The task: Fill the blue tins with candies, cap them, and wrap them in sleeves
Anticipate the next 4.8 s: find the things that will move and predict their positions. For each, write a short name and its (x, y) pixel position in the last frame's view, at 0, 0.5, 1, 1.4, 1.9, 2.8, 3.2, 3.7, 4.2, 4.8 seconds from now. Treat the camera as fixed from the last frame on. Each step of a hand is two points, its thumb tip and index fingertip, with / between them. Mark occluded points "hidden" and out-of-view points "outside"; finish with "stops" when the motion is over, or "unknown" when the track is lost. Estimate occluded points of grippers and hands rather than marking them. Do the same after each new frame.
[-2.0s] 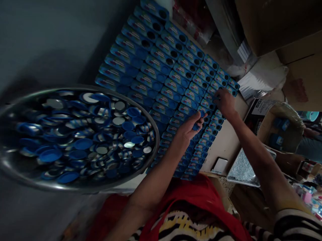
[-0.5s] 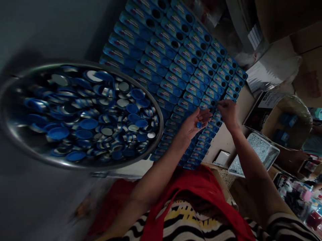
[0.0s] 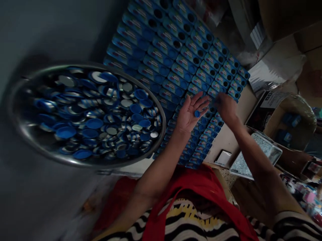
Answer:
blue round cap: (197, 114) (201, 116) (203, 117) hidden hidden hidden hidden hidden hidden hidden
handful of blue and silver caps: hidden hidden hidden hidden hidden (107, 133) (168, 136) (196, 115) (202, 115) (209, 114)
left hand: (189, 92)/(201, 90) (195, 100)/(205, 103) (199, 102)/(208, 106) (143, 142)/(145, 140) (141, 123)/(137, 117) (112, 108)/(109, 113) (182, 118)/(171, 119) (201, 100)/(198, 107) unknown
right hand: (211, 100)/(214, 100) (199, 121)/(203, 124) (208, 116)/(206, 114) (215, 107)/(218, 103) (214, 107)/(216, 107) (89, 108)/(109, 111) (194, 115)/(191, 112) (210, 114)/(208, 109) (203, 119)/(203, 120) (236, 107)/(235, 105)

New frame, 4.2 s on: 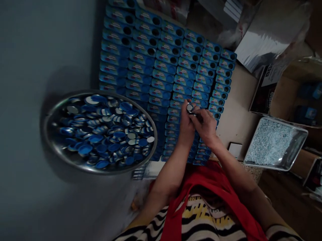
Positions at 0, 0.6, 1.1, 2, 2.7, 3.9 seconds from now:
handful of blue and silver caps: (192, 111) (199, 109) (203, 100) (209, 105) (200, 109) (198, 108)
right hand: (191, 115)/(193, 116) (229, 94)/(228, 92) (226, 89)/(229, 84) (226, 100)/(224, 98) (226, 96)/(226, 94) (219, 113)/(217, 109)

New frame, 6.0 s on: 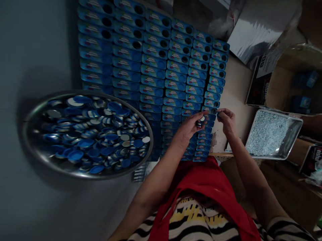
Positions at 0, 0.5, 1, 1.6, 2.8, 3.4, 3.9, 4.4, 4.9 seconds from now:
handful of blue and silver caps: (200, 123) (198, 118) (198, 120) (198, 121) (210, 88) (205, 73) (206, 81) (209, 78) (203, 73)
blue round cap: hidden hidden hidden hidden hidden hidden hidden (215, 72) (226, 57)
left hand: (205, 114)/(206, 113) (201, 108)/(203, 110) (199, 116)/(199, 114) (202, 118)/(201, 113) (214, 73)/(211, 80) (205, 66)/(206, 58) (204, 70)/(206, 66) (212, 72)/(211, 67) (206, 62)/(205, 58)
right hand: (218, 113)/(217, 112) (218, 102)/(219, 99) (205, 118)/(194, 115) (218, 113)/(215, 109) (216, 78)/(211, 77) (225, 47)/(229, 47) (208, 75)/(205, 72) (219, 66)/(217, 69) (225, 60)/(227, 56)

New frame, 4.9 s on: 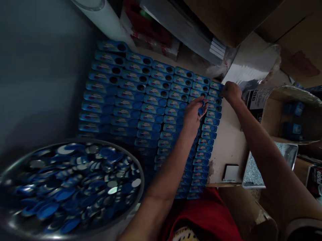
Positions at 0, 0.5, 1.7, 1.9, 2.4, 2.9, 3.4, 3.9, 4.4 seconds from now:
blue round cap: hidden hidden hidden hidden (202, 112) (200, 112) (206, 79) hidden hidden
left hand: (204, 102)/(203, 98) (209, 102)/(203, 104) (203, 113)/(201, 105) (205, 117)/(203, 112) (201, 109)/(196, 109) (199, 110)/(192, 109) (155, 135)/(147, 130) (111, 160)/(105, 154) (60, 170)/(61, 175)
right hand: (221, 94)/(222, 92) (210, 99)/(211, 99) (201, 117)/(202, 113) (204, 121)/(207, 119) (220, 107)/(221, 106) (205, 112)/(201, 111) (211, 77)/(210, 76) unknown

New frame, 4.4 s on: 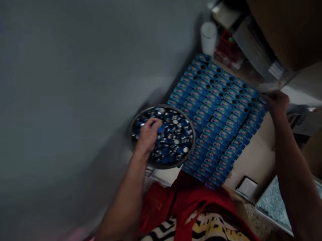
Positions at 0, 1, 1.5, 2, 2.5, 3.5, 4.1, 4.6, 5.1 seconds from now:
handful of blue and silver caps: (159, 128) (231, 132) (227, 123) (230, 115) (230, 116) (230, 118) (226, 126) (227, 131) (229, 126)
left hand: (162, 122)/(160, 125) (237, 122)/(241, 121) (228, 113)/(234, 114) (228, 107)/(233, 106) (228, 108)/(232, 106) (228, 111)/(233, 109) (227, 118)/(230, 114) (231, 123)/(232, 122) (232, 118)/(234, 118)
right hand: (260, 94)/(263, 98) (241, 125)/(240, 123) (230, 125)/(228, 124) (255, 100)/(252, 98) (250, 99)/(252, 99) (246, 99)/(250, 103) (231, 120)/(229, 117) (241, 121)/(239, 120) (241, 116)/(241, 115)

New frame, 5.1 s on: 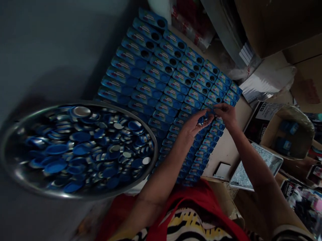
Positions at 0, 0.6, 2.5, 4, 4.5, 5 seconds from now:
handful of blue and silver caps: (203, 120) (204, 114) (203, 102) (195, 103) (194, 111) (192, 113)
left hand: (206, 111)/(208, 111) (203, 100)/(209, 103) (204, 82)/(205, 93) (189, 89)/(197, 90) (194, 102)/(194, 98) (194, 103)/(193, 99)
right hand: (216, 108)/(215, 106) (220, 96)/(222, 95) unknown

